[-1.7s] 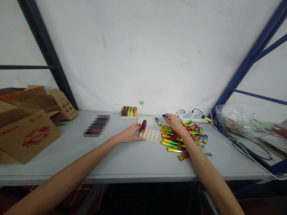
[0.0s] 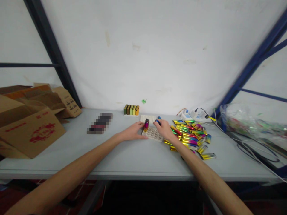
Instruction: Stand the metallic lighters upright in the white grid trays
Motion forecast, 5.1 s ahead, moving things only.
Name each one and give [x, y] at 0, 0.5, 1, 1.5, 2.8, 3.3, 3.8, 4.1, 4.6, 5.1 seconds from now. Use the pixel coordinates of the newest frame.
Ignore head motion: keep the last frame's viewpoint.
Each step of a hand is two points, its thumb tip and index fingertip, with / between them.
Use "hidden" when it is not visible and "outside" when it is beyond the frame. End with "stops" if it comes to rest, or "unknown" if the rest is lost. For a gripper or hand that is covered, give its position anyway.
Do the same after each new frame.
blue and gold metallic lighter: [158, 122] [153, 121] [152, 123] [151, 122] [145, 128] stops
red and gold metallic lighter: hidden hidden hidden hidden hidden hidden [176, 123] [177, 122] [174, 122] [161, 119]
right hand: [154, 122]/[157, 128] [152, 120]/[153, 124] [153, 121]/[151, 124] [151, 122]/[150, 123] [145, 130]/[149, 131] [144, 131]/[148, 132] [173, 120]/[173, 118] [171, 125]/[174, 124] [173, 125]/[173, 124] [160, 119]/[161, 120]

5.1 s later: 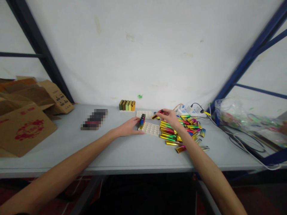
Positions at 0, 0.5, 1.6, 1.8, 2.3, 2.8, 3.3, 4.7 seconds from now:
red and gold metallic lighter: [157, 114] [155, 117] [155, 119] [150, 118] [143, 127] stops
right hand: [156, 114]/[157, 116] [153, 115]/[152, 117] [149, 117]/[153, 122] [147, 119]/[149, 123] [141, 124]/[147, 128] [139, 127]/[142, 127] [155, 118]/[156, 122] [175, 120]/[176, 123]

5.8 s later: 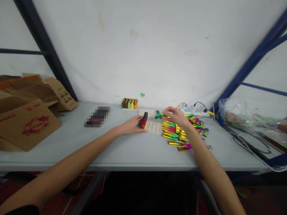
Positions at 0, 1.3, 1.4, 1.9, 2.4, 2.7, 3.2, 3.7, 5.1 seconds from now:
green and gold metallic lighter: [159, 116] [157, 116] [157, 117] [157, 119] [154, 114] [152, 118] [150, 118] stops
left hand: [147, 132]/[147, 122] [147, 131]/[147, 120] [147, 131]/[147, 121] [147, 132]/[146, 121] [147, 132]/[147, 121] [147, 132]/[146, 122] [147, 132]/[146, 122] [130, 113]/[134, 109] [140, 132]/[144, 117]
right hand: [163, 113]/[164, 115] [157, 109]/[154, 118] [157, 109]/[157, 120] [156, 113]/[158, 121] [153, 114]/[152, 116] [152, 115]/[153, 114] [149, 119]/[149, 117] [150, 120]/[151, 120] [149, 122]/[150, 121]

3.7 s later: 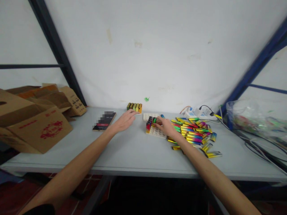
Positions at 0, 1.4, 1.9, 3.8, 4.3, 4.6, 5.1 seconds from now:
left hand: [135, 117]/[139, 114] [145, 136]/[149, 122] [152, 136]/[151, 125] stops
right hand: [154, 124]/[156, 124] [154, 126]/[155, 125] [176, 117]/[175, 116] unknown

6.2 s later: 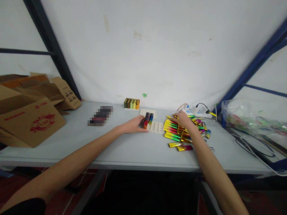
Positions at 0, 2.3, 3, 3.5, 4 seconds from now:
green and gold metallic lighter: [171, 118] [160, 115] [150, 123] stops
right hand: [172, 117]/[173, 118] [160, 110]/[155, 118] [151, 117]/[155, 123] [147, 120]/[153, 123] [175, 115]/[174, 113]

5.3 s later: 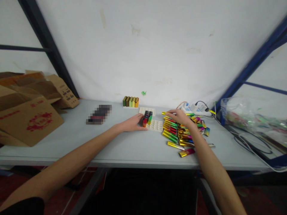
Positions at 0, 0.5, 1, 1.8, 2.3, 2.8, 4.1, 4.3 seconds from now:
gold metallic lighter: [167, 113] [163, 115] [163, 114] [155, 116] [149, 123] stops
right hand: [166, 114]/[165, 115] [160, 114]/[162, 119] [161, 109]/[165, 117] [154, 116]/[154, 118] [150, 119]/[154, 122] [147, 123]/[152, 124] [169, 114]/[171, 114] [169, 109]/[171, 111]

